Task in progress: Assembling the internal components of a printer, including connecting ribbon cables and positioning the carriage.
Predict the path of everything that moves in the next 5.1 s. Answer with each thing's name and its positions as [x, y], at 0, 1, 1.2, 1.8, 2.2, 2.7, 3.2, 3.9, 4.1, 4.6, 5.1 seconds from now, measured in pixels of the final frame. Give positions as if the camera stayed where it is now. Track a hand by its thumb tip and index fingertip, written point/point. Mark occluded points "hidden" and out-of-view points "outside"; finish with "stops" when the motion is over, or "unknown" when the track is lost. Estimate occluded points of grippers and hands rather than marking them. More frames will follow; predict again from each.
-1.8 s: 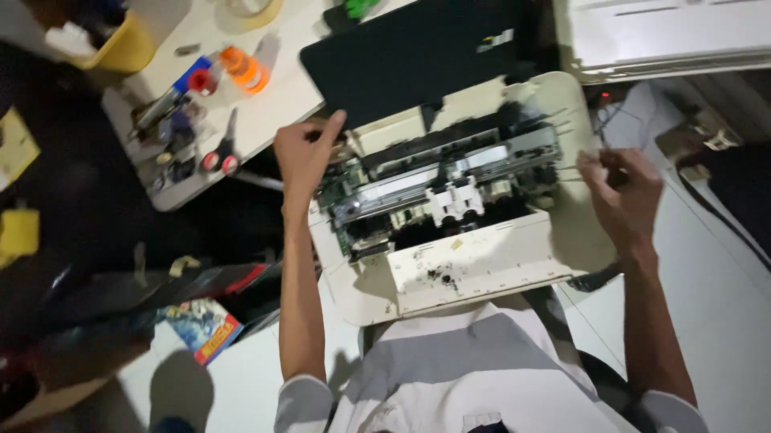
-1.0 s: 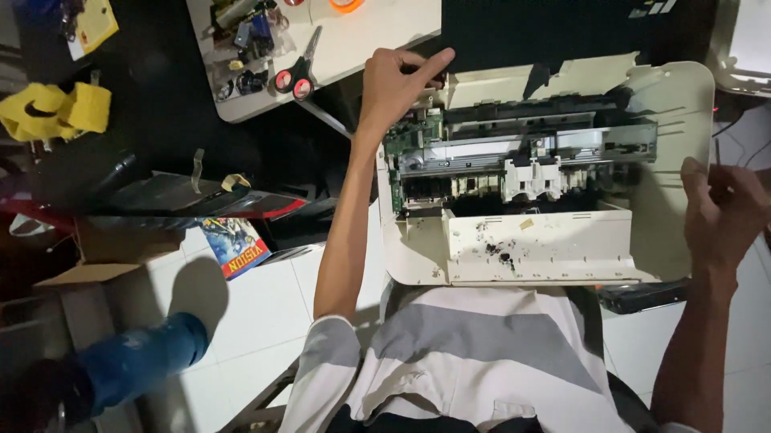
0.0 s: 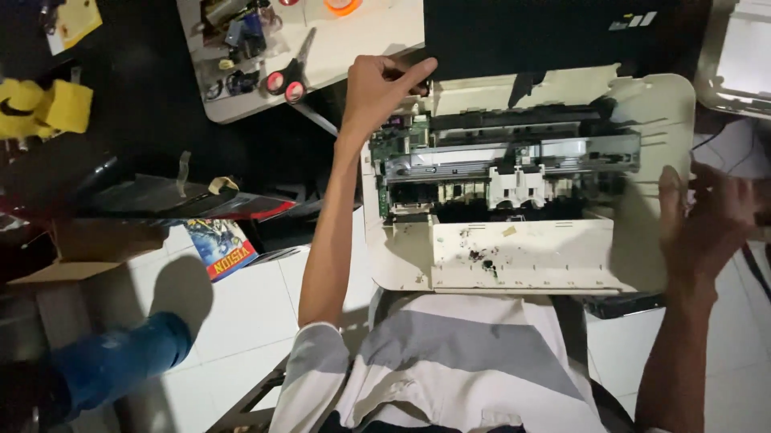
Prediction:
open beige printer with black paper tray: [524, 178] [516, 179] [517, 179] [516, 179] [519, 178] [510, 180] [513, 178] [514, 181] [513, 181] [512, 177] [508, 186]
white printer carriage: [519, 188] [514, 189] [515, 190] [511, 187] [471, 191] [495, 183] [496, 181] [497, 188] [496, 187] [496, 185] [492, 191]
left hand: [431, 66]/[423, 83] [427, 73]/[410, 86] [428, 76]/[415, 93] [428, 68]/[412, 83] [431, 68]/[412, 85] [427, 66]/[415, 82] [428, 64]/[411, 92] [428, 68]/[412, 89] [428, 70]/[412, 90] [427, 69]/[414, 88] [428, 60]/[408, 98]
right hand: [670, 172]/[695, 171] [508, 211]/[534, 165] [518, 214]/[534, 167] [522, 210]/[527, 164] [483, 210]/[488, 166] [514, 199]/[516, 158] [511, 195]/[516, 157] [511, 205]/[515, 165] [512, 205]/[516, 167] [509, 208]/[515, 165] [551, 180]/[558, 158]

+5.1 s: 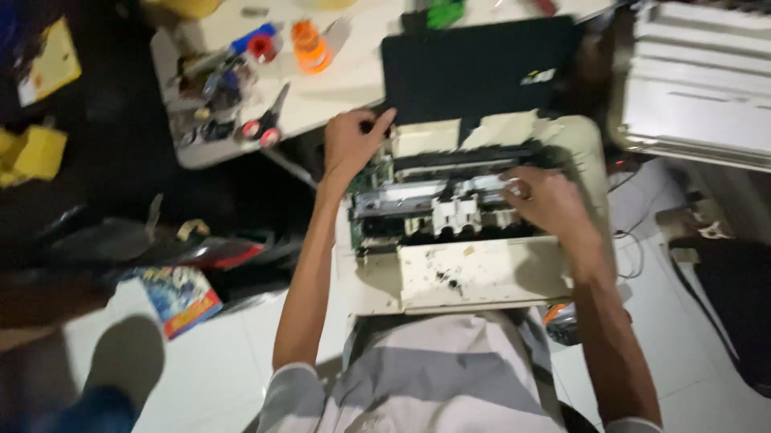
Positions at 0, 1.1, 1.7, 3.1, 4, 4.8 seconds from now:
thin metal screwdriver bit: hidden hidden [643, 135] [642, 134] [631, 132] [627, 133]
right hand: [505, 202]/[508, 183] [552, 154]/[554, 139] [628, 138]/[607, 134] [629, 147]/[603, 138] [612, 138]/[594, 137] [607, 138]/[593, 136]

